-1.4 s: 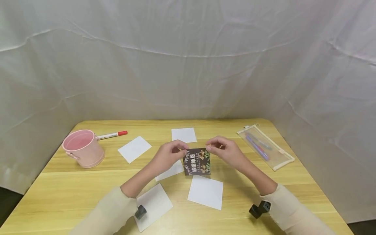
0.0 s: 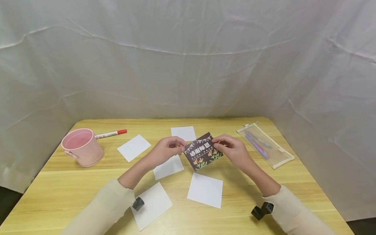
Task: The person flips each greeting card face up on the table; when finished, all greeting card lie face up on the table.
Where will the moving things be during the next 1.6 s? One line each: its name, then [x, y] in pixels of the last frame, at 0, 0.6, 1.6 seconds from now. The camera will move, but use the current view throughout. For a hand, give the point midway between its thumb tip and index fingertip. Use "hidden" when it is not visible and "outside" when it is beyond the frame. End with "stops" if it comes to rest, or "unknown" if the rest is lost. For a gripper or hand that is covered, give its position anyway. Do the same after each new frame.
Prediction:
dark floral greeting card with white back: [203, 151] [210, 154] [215, 144]
left hand: [187, 148] [196, 147] [204, 135]
right hand: [214, 144] [218, 140] [224, 136]

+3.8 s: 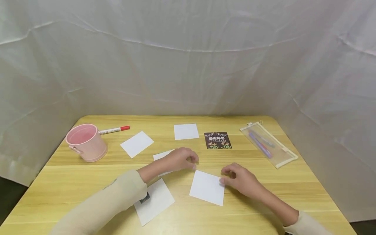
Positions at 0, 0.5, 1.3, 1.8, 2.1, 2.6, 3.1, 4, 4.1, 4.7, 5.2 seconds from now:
white greeting card with red calligraphy: [207, 188] [207, 188] [210, 184] [204, 173] [197, 163] [194, 159] [204, 148] [196, 165] [196, 168] [202, 162] [213, 166]
left hand: [198, 165] [198, 171] [198, 170] [193, 156] [187, 146] [186, 140] [196, 150] [194, 149] [195, 151] [193, 151] [197, 157]
right hand: [221, 176] [222, 183] [223, 176] [219, 165] [214, 158] [212, 155] [216, 145] [211, 149] [208, 154] [212, 147] [224, 151]

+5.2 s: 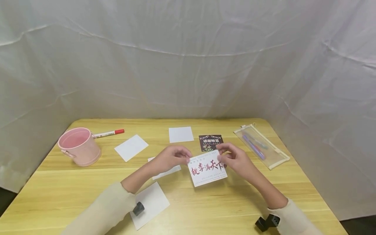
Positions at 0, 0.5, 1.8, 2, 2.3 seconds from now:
white greeting card with red calligraphy: [207, 168] [217, 172] [220, 167] stops
left hand: [192, 159] [203, 163] [207, 156] [202, 151] [189, 142]
right hand: [218, 153] [226, 159] [228, 158] [226, 155] [219, 146]

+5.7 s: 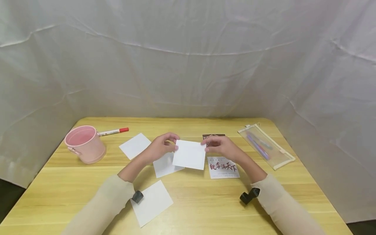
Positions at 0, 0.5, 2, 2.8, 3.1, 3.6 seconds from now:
white greeting card with red calligraphy: hidden [191, 154] [195, 163] [199, 149] [198, 147] [193, 141]

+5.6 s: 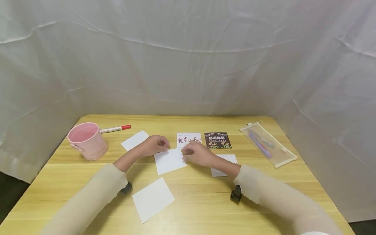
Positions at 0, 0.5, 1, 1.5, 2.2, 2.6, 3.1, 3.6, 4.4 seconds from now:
white greeting card with red calligraphy: [170, 161] [168, 162] [165, 164] [165, 156] [188, 155] [191, 153] [193, 155] [196, 152] [188, 172]
left hand: [169, 148] [160, 157] [157, 158] [158, 149] [179, 146] [181, 141] [195, 152] [196, 154] [192, 152]
right hand: [183, 155] [180, 165] [178, 166] [181, 147] [200, 144] [203, 143] [201, 145] [201, 146] [199, 157]

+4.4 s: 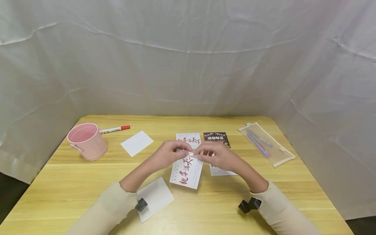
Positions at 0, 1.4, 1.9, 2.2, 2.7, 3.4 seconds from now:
white greeting card with red calligraphy: [187, 171] [194, 144] [194, 156] [193, 161] [192, 164] [192, 164]
left hand: [190, 152] [180, 141] [181, 148] [181, 153] stops
right hand: [197, 157] [210, 132] [204, 143] [202, 149] [202, 154] [201, 154]

